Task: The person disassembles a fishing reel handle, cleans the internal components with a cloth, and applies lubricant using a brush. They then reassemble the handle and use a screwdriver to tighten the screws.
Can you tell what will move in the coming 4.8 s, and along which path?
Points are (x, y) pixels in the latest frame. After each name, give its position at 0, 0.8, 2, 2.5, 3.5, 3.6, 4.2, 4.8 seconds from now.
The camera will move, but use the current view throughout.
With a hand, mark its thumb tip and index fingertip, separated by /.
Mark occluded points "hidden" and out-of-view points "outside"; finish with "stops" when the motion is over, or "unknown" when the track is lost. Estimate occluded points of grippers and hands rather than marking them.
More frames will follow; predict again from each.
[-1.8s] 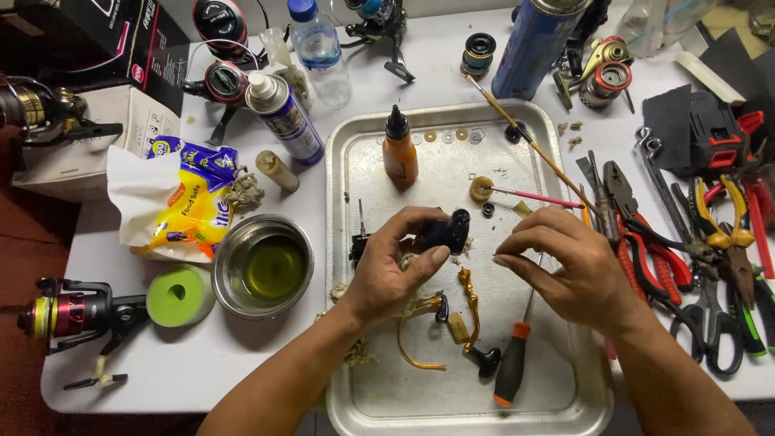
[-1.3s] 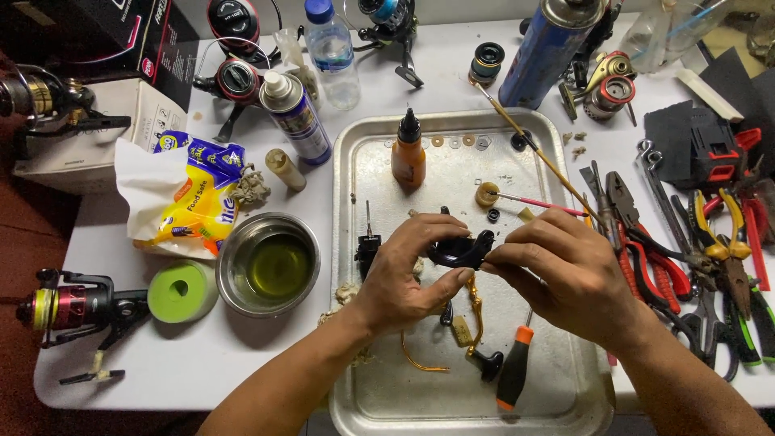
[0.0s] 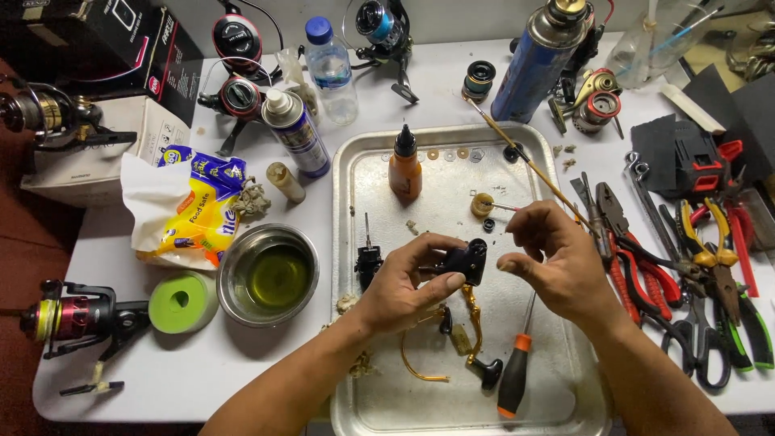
black fishing reel rotor: (461, 262) (391, 203) (418, 224) (432, 240) (451, 265) stops
black and orange screwdriver: (517, 362) (517, 362) (513, 363) (581, 358) (604, 181) (590, 186) (583, 192) (578, 216)
left hand: (460, 280)/(466, 250) (375, 213)/(391, 191) (410, 232)/(421, 209) (429, 256)/(441, 228) (454, 282)/(475, 251) (455, 283)/(474, 253) stops
right hand: (493, 266)/(510, 231) (420, 325)/(417, 301) (543, 377)/(515, 347) (574, 379)/(586, 338) (568, 212)/(582, 158) (558, 215)/(573, 163) (544, 222)/(561, 167) (507, 255)/(561, 197)

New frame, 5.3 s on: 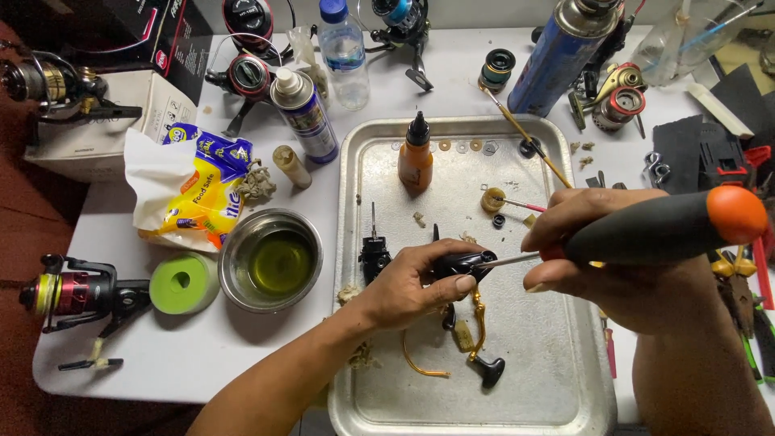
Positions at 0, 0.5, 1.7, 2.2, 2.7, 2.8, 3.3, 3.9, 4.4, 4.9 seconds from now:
black fishing reel rotor: (465, 265) (466, 271) (468, 273) (457, 258) (433, 231) (425, 225) (389, 208) (366, 206) stops
black and orange screwdriver: (618, 236) (634, 229) (630, 236) (659, 246) (637, 265) (628, 262) (581, 263) (579, 252) (585, 253) (577, 253)
left hand: (472, 283)/(487, 258) (471, 287)/(488, 264) (470, 288)/(487, 267) (463, 279)/(478, 245) (449, 257)/(446, 207) (439, 250)/(436, 203) (401, 226)/(395, 188) (382, 224)/(368, 186) stops
right hand: (528, 283)/(532, 251) (550, 261)/(557, 242) (560, 285)/(582, 200) (613, 262)/(654, 205) (654, 286)/(625, 228) (624, 281)/(642, 222) (583, 298)/(581, 276) (562, 278)/(588, 229) (566, 276)/(590, 226) (566, 285)/(573, 233)

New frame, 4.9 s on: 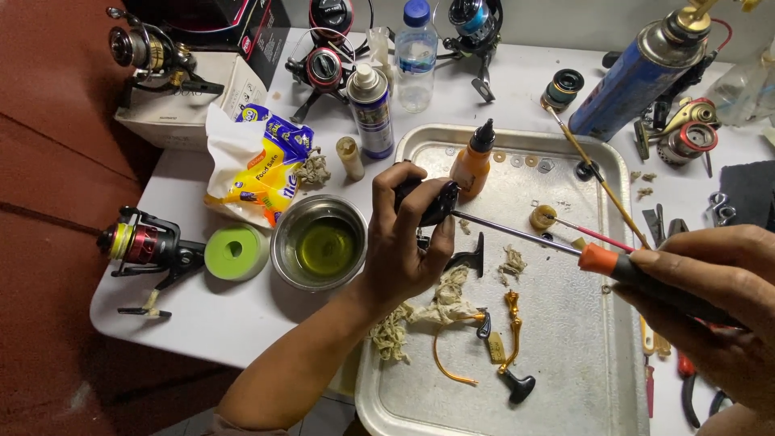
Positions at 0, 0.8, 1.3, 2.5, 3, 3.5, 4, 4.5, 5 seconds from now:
black fishing reel rotor: (434, 201) (429, 198) (421, 187) (454, 204) (458, 207) (456, 210) (440, 205) stops
black and orange screwdriver: (642, 275) (627, 268) (638, 259) (521, 317) stops
screwdriver with clear yellow handle: (668, 326) (668, 326) (668, 326) (668, 326) (667, 337) (771, 339) (643, 260) (599, 246) (598, 255)
left hand: (446, 220)/(443, 183) (446, 216)/(442, 179) (437, 203)/(428, 166) (460, 223)/(458, 184) (466, 226)/(462, 188) (461, 230)/(461, 191) (448, 227)/(446, 185) (447, 229)/(445, 188) (453, 230)/(451, 189)
right hand: (626, 305)/(644, 253) (604, 271)/(600, 251) (613, 271)/(615, 245) (710, 318)/(713, 310) (663, 324)/(681, 331) (758, 357)/(754, 371) (619, 271)/(616, 232) (574, 248)/(574, 215) (575, 259)/(572, 228)

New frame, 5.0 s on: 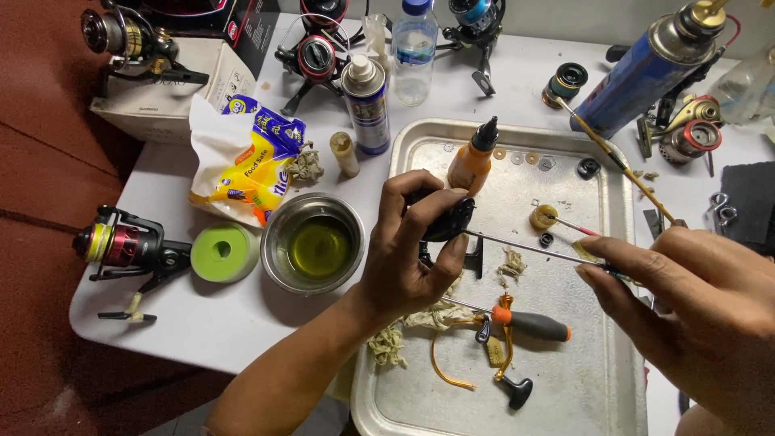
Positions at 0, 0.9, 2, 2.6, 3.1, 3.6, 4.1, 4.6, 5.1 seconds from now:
black fishing reel rotor: (446, 217) (445, 215) (446, 204) (447, 200) (452, 203) (455, 207) (450, 203) (454, 206) (462, 211)
screwdriver with clear yellow handle: (615, 269) (620, 272) (565, 256) (557, 247) (568, 257) (560, 263) (555, 250) (556, 253) (553, 262)
left hand: (459, 237)/(458, 195) (467, 231)/(466, 192) (466, 223)/(472, 184) (463, 222)/(471, 180) (466, 225)/(476, 183) (469, 229)/(480, 190) (466, 222)/(476, 182) (468, 225)/(483, 185) (473, 231)/(493, 191)
right hand: (589, 271)/(585, 238) (577, 286)/(591, 251) (550, 260)/(535, 233) (539, 252)/(524, 235) (534, 255)/(521, 237) (535, 257)/(519, 261) (553, 250)/(527, 238) (536, 248)/(518, 241) (532, 256)/(517, 252)

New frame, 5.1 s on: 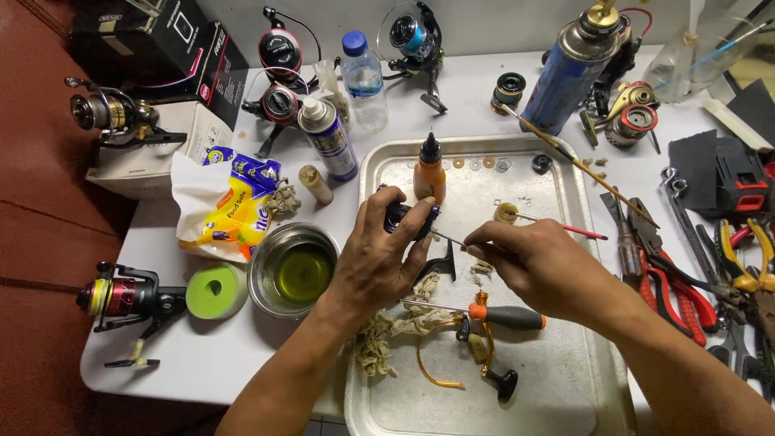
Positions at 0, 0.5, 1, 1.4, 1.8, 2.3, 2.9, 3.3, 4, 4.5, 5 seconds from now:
black fishing reel rotor: (411, 219) (404, 203) (419, 220) (412, 215) (419, 216) (443, 238) (448, 245) stops
screwdriver with clear yellow handle: (484, 252) (488, 295) (491, 335) (493, 362) stops
small pink-handled brush: (569, 229) (569, 229) (569, 229) (569, 229) (549, 215) (596, 237) (492, 212) hidden hidden hidden hidden
left hand: (424, 236)/(434, 197) (408, 221)/(410, 186) (419, 237)/(427, 201) (415, 231)/(421, 199) (420, 233)/(424, 202) (445, 256)/(450, 224) (448, 264)/(461, 229) stops
right hand: (482, 251)/(468, 249) (479, 306)/(488, 306) (452, 343)/(454, 352) (496, 284)/(491, 264) (554, 226)/(552, 215) (581, 259)/(569, 237) (517, 236)/(496, 227) (513, 250)/(490, 246) (529, 237)/(501, 237) (512, 251)/(495, 246) (513, 254)/(492, 243)

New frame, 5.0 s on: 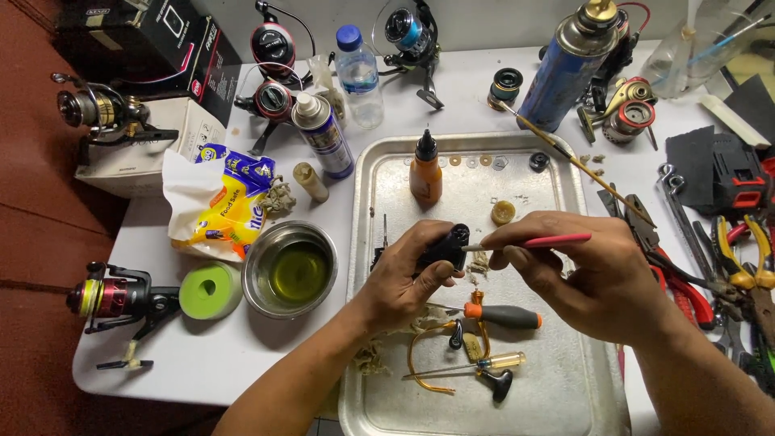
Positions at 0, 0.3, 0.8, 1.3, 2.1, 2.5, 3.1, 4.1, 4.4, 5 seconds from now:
small pink-handled brush: (530, 242) (542, 232) (530, 242) (583, 203) (526, 183) (526, 181) (554, 225) (533, 233) (534, 235) (532, 240)
right hand: (509, 255)/(488, 243) (518, 247)/(501, 236) (503, 254)/(493, 237) (553, 197)/(542, 196) (514, 191)/(513, 188) (516, 187)/(515, 184) (529, 236)/(520, 225) (510, 244)/(502, 232) (507, 243)/(499, 237) (507, 246)/(499, 241)

